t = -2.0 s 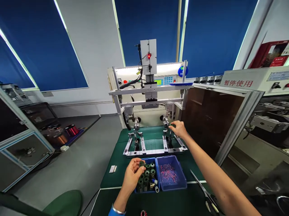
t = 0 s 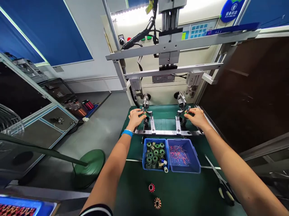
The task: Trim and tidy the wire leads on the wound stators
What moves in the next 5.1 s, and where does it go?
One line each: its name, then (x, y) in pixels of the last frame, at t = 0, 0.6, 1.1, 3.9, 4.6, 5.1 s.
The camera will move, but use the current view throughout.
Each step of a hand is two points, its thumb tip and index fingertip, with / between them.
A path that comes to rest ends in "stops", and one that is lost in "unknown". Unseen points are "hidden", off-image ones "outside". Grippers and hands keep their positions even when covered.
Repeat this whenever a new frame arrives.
copper-wound stator: (158, 203) (158, 203) (158, 203) (158, 203) (165, 162) (169, 170)
white cylindrical cap: (166, 169) (164, 161) (151, 121) hidden hidden hidden
white and blue cap: (164, 162) (166, 165) (175, 163) hidden hidden hidden
white and blue cap: hidden hidden hidden (158, 199) (165, 156) (168, 166)
left hand: (145, 116)/(145, 114) (162, 162)/(167, 162) (149, 125)/(154, 124) (112, 182)/(103, 169) (162, 164)/(163, 152) (167, 168)/(166, 163)
right hand: (184, 114)/(185, 113) (167, 173)/(165, 171) (180, 163)/(174, 161) (235, 207)/(236, 196) (159, 171)/(159, 157) (172, 162)/(168, 164)

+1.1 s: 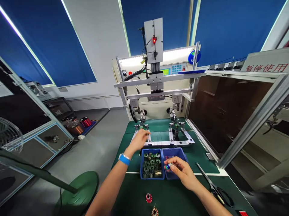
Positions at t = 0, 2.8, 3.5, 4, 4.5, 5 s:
copper-wound stator: (155, 212) (155, 212) (159, 165) (162, 172) (160, 167) (149, 157)
white and blue cap: hidden (156, 212) (160, 163) (163, 172) (162, 166) (157, 169)
left hand: (146, 136)/(151, 135) (111, 193)/(102, 182) (156, 166)/(158, 158) (161, 169)/(160, 168) (159, 164)/(158, 163) (148, 154)/(150, 154)
right hand: (171, 165)/(167, 165) (225, 209)/(225, 199) (154, 173)/(154, 162) (164, 164)/(162, 168) (167, 166)/(164, 163) (159, 170)/(156, 167)

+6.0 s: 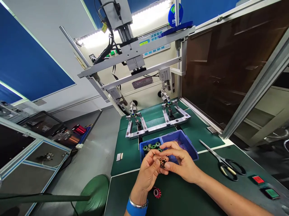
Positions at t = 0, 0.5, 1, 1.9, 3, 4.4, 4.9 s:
copper-wound stator: (163, 163) (164, 165) (164, 170) (168, 171) (159, 161) (171, 167) (143, 186)
black-handled scissors: (222, 161) (222, 161) (222, 161) (222, 161) (225, 160) (207, 165) (225, 160)
left hand: (160, 158)/(160, 154) (159, 159)/(162, 156) (159, 163)/(168, 157) (171, 166)/(173, 172) (160, 156)/(161, 158) (174, 161)/(170, 168) (144, 182)/(144, 185)
right hand: (165, 164)/(159, 156) (166, 170)/(159, 161) (166, 164)/(164, 168) (166, 160)/(168, 165) (227, 167)/(229, 163) (210, 170)/(199, 163) (178, 196)/(171, 180)

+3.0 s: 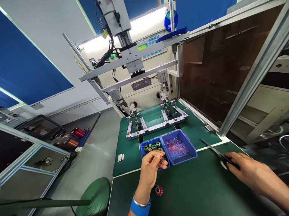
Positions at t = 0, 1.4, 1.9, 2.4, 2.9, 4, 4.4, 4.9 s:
copper-wound stator: (160, 159) (174, 165) (145, 185) hidden hidden (146, 184) (146, 184) hidden
red-wound stator: (159, 191) (159, 191) (159, 191) (162, 172) (162, 165) (147, 155) (146, 155) (162, 163)
black-handled scissors: (223, 157) (207, 162) (223, 157) stops
white cylindrical cap: (158, 190) (158, 190) (158, 190) (164, 171) (165, 162) (165, 147) (155, 156) hidden
left hand: (161, 154)/(162, 156) (175, 158)/(171, 165) (146, 180)/(146, 184) (154, 170)/(152, 159) (160, 163)/(160, 162) (146, 154)/(146, 152) (142, 152)/(144, 151) (161, 165)/(157, 159)
right hand: (225, 163)/(226, 159) (208, 165)/(198, 160) (179, 192)/(172, 178) (160, 180)/(157, 169) (165, 159)/(161, 160) (168, 148)/(165, 145) (159, 157)/(156, 155) (166, 155)/(163, 157)

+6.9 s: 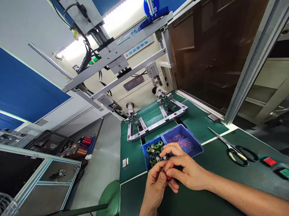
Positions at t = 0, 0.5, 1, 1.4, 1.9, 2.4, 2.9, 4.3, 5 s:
red-wound stator: (168, 176) (169, 178) (169, 175) (170, 178) (168, 177) (170, 177) (169, 176) (160, 171) (173, 167)
black-handled scissors: (232, 149) (232, 149) (232, 149) (232, 149) (232, 149) (232, 149) (232, 149) hidden (201, 160)
left hand: (163, 172)/(170, 163) (170, 172)/(175, 178) (171, 173)/(178, 179) (174, 175)/(180, 182) (171, 174)/(177, 181) (176, 175)/(182, 182) (170, 173)/(174, 178) (156, 166)/(158, 167) (176, 160)/(176, 163)
right hand: (167, 170)/(167, 176) (166, 170)/(168, 172) (169, 168)/(173, 175) (169, 168)/(174, 174) (166, 172)/(170, 175) (171, 171)/(177, 175) (170, 169)/(169, 164) unknown

